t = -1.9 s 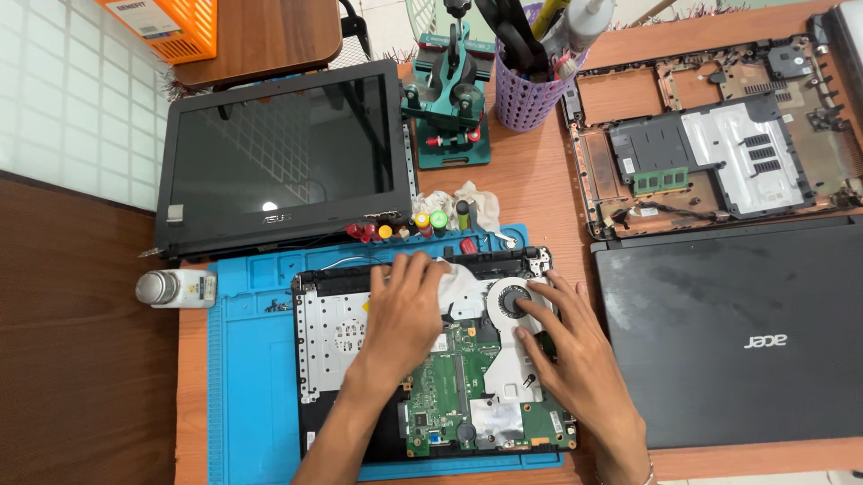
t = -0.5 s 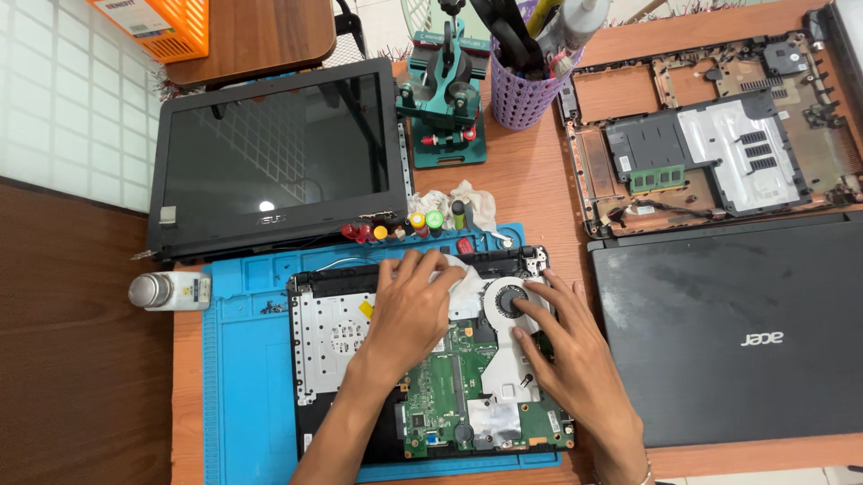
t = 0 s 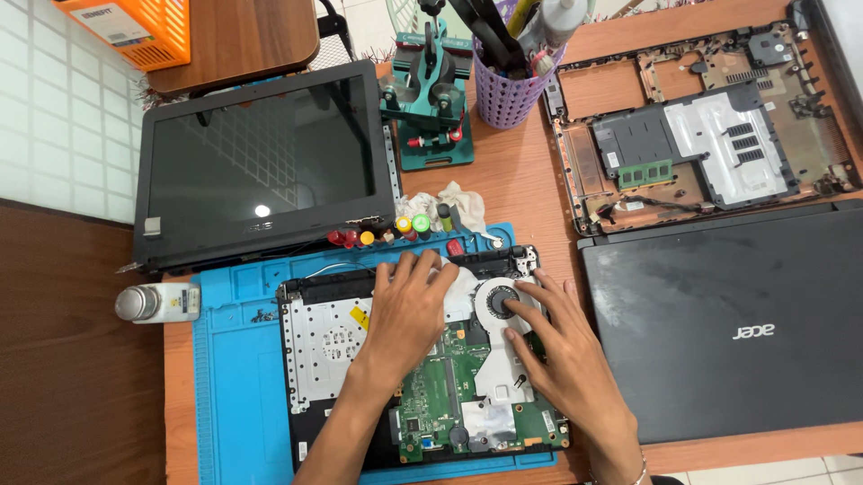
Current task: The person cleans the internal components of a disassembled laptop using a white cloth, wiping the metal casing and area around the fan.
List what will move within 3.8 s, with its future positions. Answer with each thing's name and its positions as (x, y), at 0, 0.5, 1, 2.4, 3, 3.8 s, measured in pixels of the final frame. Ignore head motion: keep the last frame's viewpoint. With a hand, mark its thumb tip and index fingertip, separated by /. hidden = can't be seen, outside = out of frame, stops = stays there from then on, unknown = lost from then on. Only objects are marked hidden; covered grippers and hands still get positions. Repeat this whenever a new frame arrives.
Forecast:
white cleaning cloth: (458, 288) (457, 284) (459, 283) (467, 283) (421, 283) (447, 265)
left hand: (435, 292)/(450, 272) (427, 290)/(449, 261) (433, 290)/(457, 267) (451, 297)/(452, 277) (423, 286)/(415, 275) (430, 296)/(457, 263)

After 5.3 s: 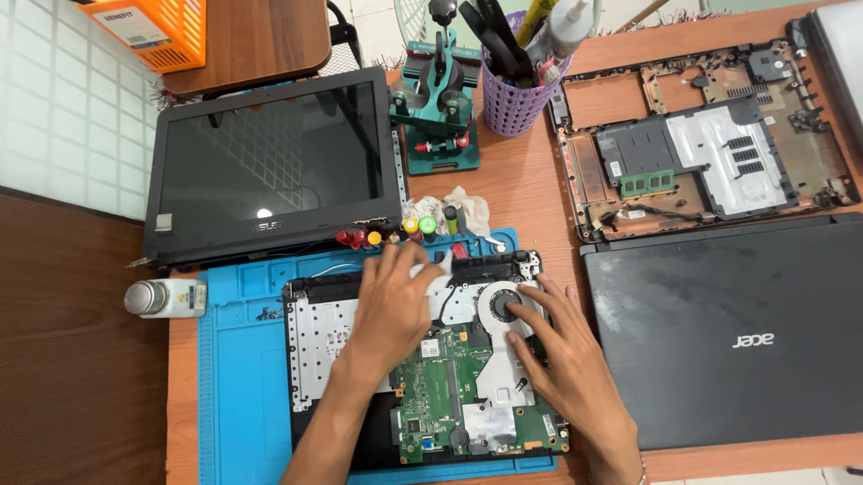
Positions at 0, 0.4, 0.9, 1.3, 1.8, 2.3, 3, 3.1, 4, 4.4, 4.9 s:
white cleaning cloth: (437, 275) (426, 275) (446, 266) (441, 270) (446, 269) (409, 282) (421, 281) (408, 284) (406, 286) (402, 287) (426, 297)
left hand: (417, 294)/(441, 272) (407, 300)/(436, 272) (430, 293)/(452, 260) (428, 299)/(445, 268) (431, 303)/(451, 265) (398, 304)/(411, 278) (402, 312)/(434, 278) (393, 305)/(420, 281) (389, 311)/(413, 276) (395, 312)/(413, 286) (407, 311)/(421, 287)

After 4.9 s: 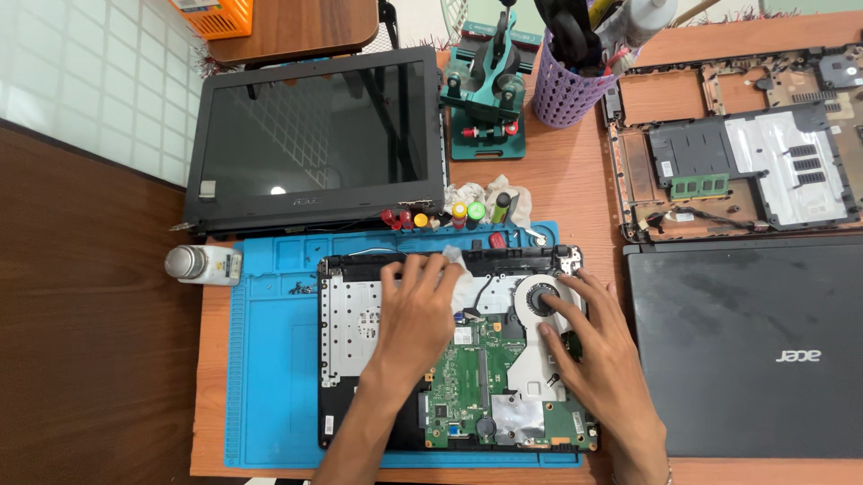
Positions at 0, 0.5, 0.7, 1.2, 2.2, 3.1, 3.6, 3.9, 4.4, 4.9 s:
white cleaning cloth: (461, 283) (460, 278) (471, 278) (473, 277) (467, 268) (441, 282) (450, 277) (436, 285) (432, 269) (419, 279)
left hand: (441, 295)/(457, 272) (441, 287)/(454, 268) (454, 289)/(466, 267) (456, 297)/(474, 269) (450, 295)/(467, 268) (425, 314)/(441, 264) (437, 307)/(446, 260) (417, 320)/(433, 277) (417, 301)/(428, 262) (403, 308)/(414, 271)
right hand: (544, 327)/(545, 298) (542, 330)/(544, 297) (542, 331)/(544, 298) (542, 332)/(543, 298) (540, 331)/(542, 297) (509, 320)/(513, 280) (499, 314)/(499, 279) stops

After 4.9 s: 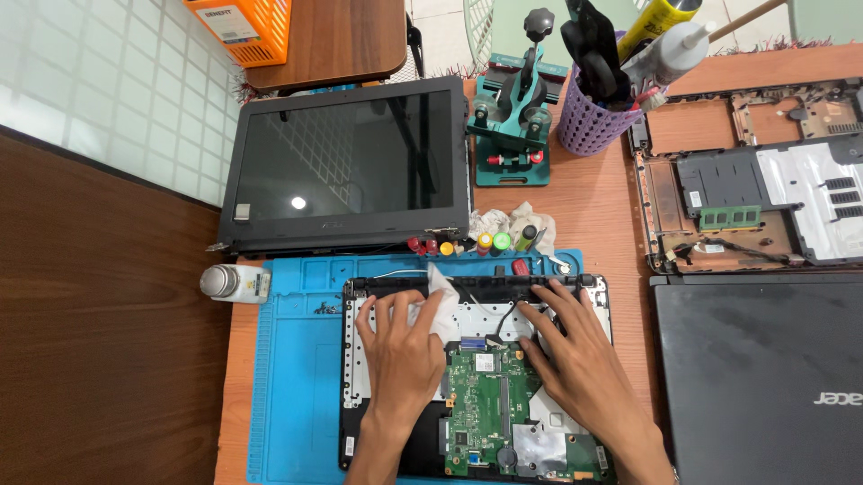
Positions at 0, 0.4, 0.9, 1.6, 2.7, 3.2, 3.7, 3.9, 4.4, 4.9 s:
white cleaning cloth: (442, 303) (455, 302) (457, 303) (444, 306) (418, 310) (419, 299) (429, 296) (418, 299) (450, 295) (456, 290)
left hand: (426, 332)/(437, 295) (443, 334)/(450, 287) (446, 332)/(455, 284) (428, 331)/(442, 294) (399, 327)/(419, 289) (402, 321)/(419, 286) (420, 327)/(428, 285) (408, 327)/(413, 283) (435, 317)/(444, 280) (451, 321)/(455, 282)

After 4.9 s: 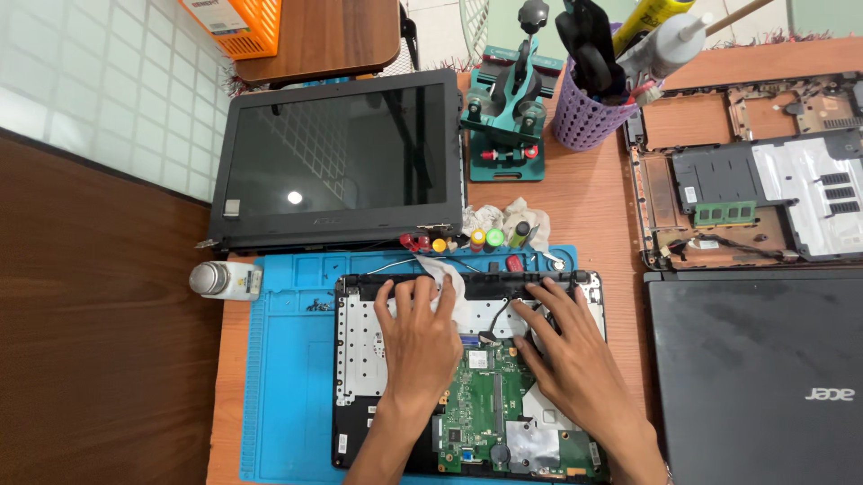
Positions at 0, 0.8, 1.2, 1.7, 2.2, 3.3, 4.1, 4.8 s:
white cleaning cloth: (449, 287) (447, 285) (468, 282) (479, 290) (492, 294) (413, 296) (418, 292) (377, 300)
left hand: (444, 318)/(448, 279) (443, 317)/(447, 278) (457, 324)/(469, 283) (467, 323)/(479, 281) (492, 327)/(492, 280) (404, 325)/(414, 284) (409, 321)/(419, 280) (362, 323)/(375, 287)

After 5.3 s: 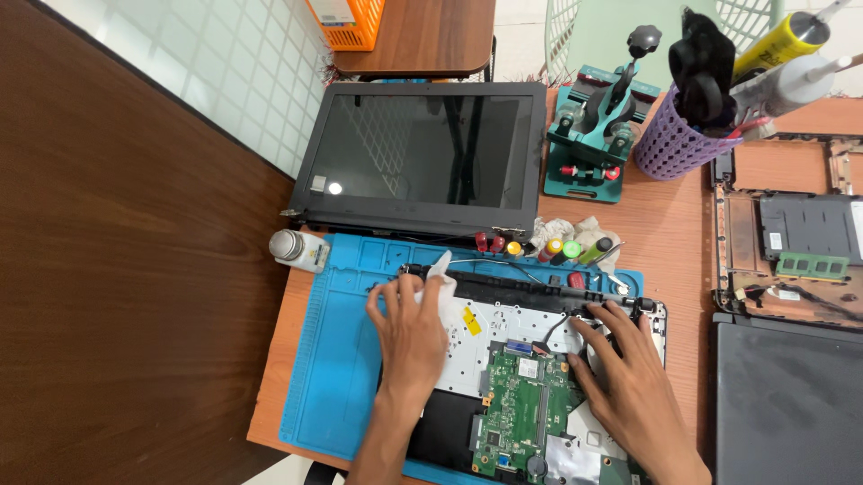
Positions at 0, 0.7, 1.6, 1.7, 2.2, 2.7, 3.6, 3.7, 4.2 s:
white cleaning cloth: (440, 287) (478, 287) (492, 298) (486, 294) (491, 292) (450, 280) (447, 279) (442, 279) (438, 280)
left hand: (429, 315)/(442, 282) (459, 320)/(481, 288) (480, 323)/(494, 296) (468, 317)/(483, 292) (471, 320)/(501, 295) (433, 306)/(454, 284) (433, 320)/(452, 280) (431, 317)/(443, 277) (429, 315)/(440, 272)

